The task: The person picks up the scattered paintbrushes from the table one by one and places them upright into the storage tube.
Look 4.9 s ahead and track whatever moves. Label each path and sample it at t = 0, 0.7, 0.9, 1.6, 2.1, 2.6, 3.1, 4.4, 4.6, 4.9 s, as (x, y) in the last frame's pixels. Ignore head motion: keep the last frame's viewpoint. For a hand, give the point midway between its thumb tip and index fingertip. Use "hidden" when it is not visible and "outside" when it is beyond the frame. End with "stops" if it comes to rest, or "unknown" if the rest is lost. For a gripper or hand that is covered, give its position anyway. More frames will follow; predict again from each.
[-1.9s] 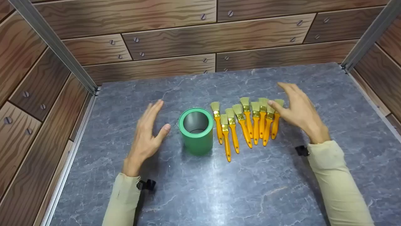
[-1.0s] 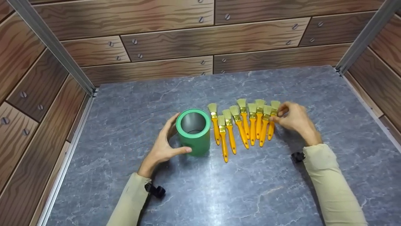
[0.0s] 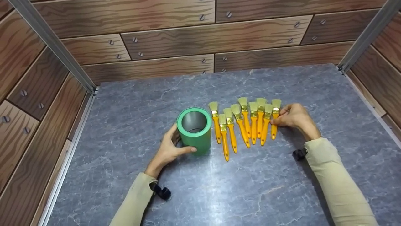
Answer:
orange-handled paintbrush: (275, 118) (277, 116) (277, 115) (267, 101) (253, 95) (238, 92) (222, 92) (192, 124) stops
right hand: (279, 122) (279, 121) (279, 120) (271, 108) (257, 102) (242, 100) (226, 100) (202, 115) (204, 115) (211, 114)

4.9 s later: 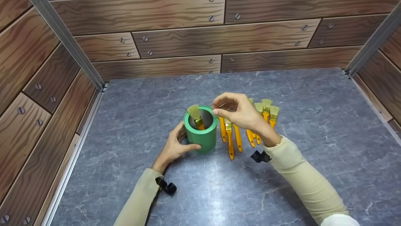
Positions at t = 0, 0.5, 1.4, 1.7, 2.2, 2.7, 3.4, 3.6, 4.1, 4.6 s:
orange-handled paintbrush: (273, 123) (273, 123) (273, 123) (273, 123) (275, 127) (275, 126) (275, 126) (275, 126) (277, 116) (268, 107)
right hand: (218, 113) (234, 112) (261, 115) (266, 119) (273, 130) (275, 131) (277, 132) (277, 131) (279, 123) (270, 117)

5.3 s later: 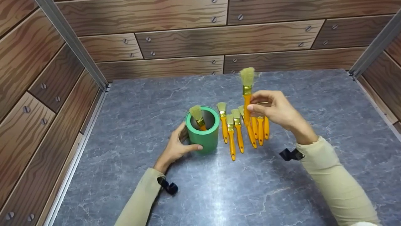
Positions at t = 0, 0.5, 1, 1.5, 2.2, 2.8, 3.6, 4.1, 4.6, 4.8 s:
orange-handled paintbrush: (247, 99) (235, 98) (223, 96) (211, 98) (197, 125) stops
right hand: (252, 109) (240, 108) (228, 106) (216, 108) (207, 118) (219, 114) (247, 111) (262, 115) (269, 122) (270, 122)

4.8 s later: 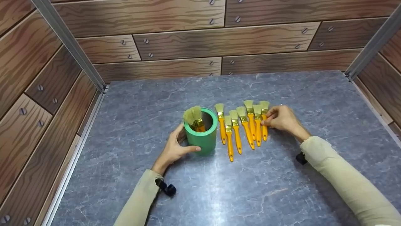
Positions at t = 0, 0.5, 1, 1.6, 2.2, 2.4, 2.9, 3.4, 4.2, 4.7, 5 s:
orange-handled paintbrush: (264, 120) (266, 120) (267, 119) (268, 109) (258, 99) (252, 97) (240, 94) (227, 94) (214, 97) (209, 102) (204, 121)
right hand: (268, 123) (268, 124) (270, 124) (271, 114) (262, 107) (256, 105) (246, 102) (233, 102) (219, 104) (215, 109) (213, 109)

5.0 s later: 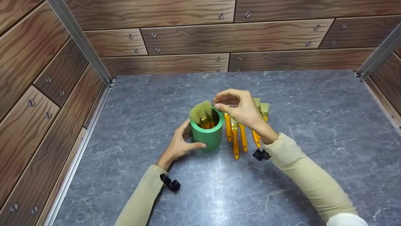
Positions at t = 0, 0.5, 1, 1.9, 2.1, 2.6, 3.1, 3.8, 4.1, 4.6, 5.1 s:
orange-handled paintbrush: (265, 118) (265, 118) (265, 118) (265, 118) (265, 118) (266, 125) (267, 125) (267, 119) (267, 112) (265, 101) (257, 94)
right hand: (220, 106) (229, 106) (243, 109) (263, 122) (265, 124) (268, 128) (270, 130) (270, 125) (271, 119) (267, 111) (259, 105)

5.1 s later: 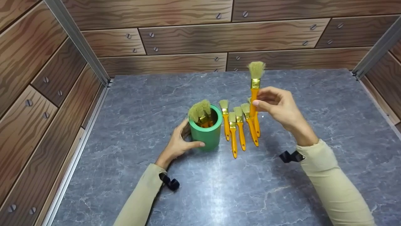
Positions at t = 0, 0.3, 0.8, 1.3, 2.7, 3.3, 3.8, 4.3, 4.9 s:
orange-handled paintbrush: (255, 92) (246, 90) (228, 89) (215, 96) (205, 118) stops
orange-handled paintbrush: (256, 121) (256, 121) (256, 121) (256, 121) (256, 121) (256, 121) (255, 116) (256, 116) (260, 110)
right hand: (257, 103) (249, 101) (233, 101) (221, 106) (241, 109) (254, 116) (259, 122) (261, 123) (264, 120)

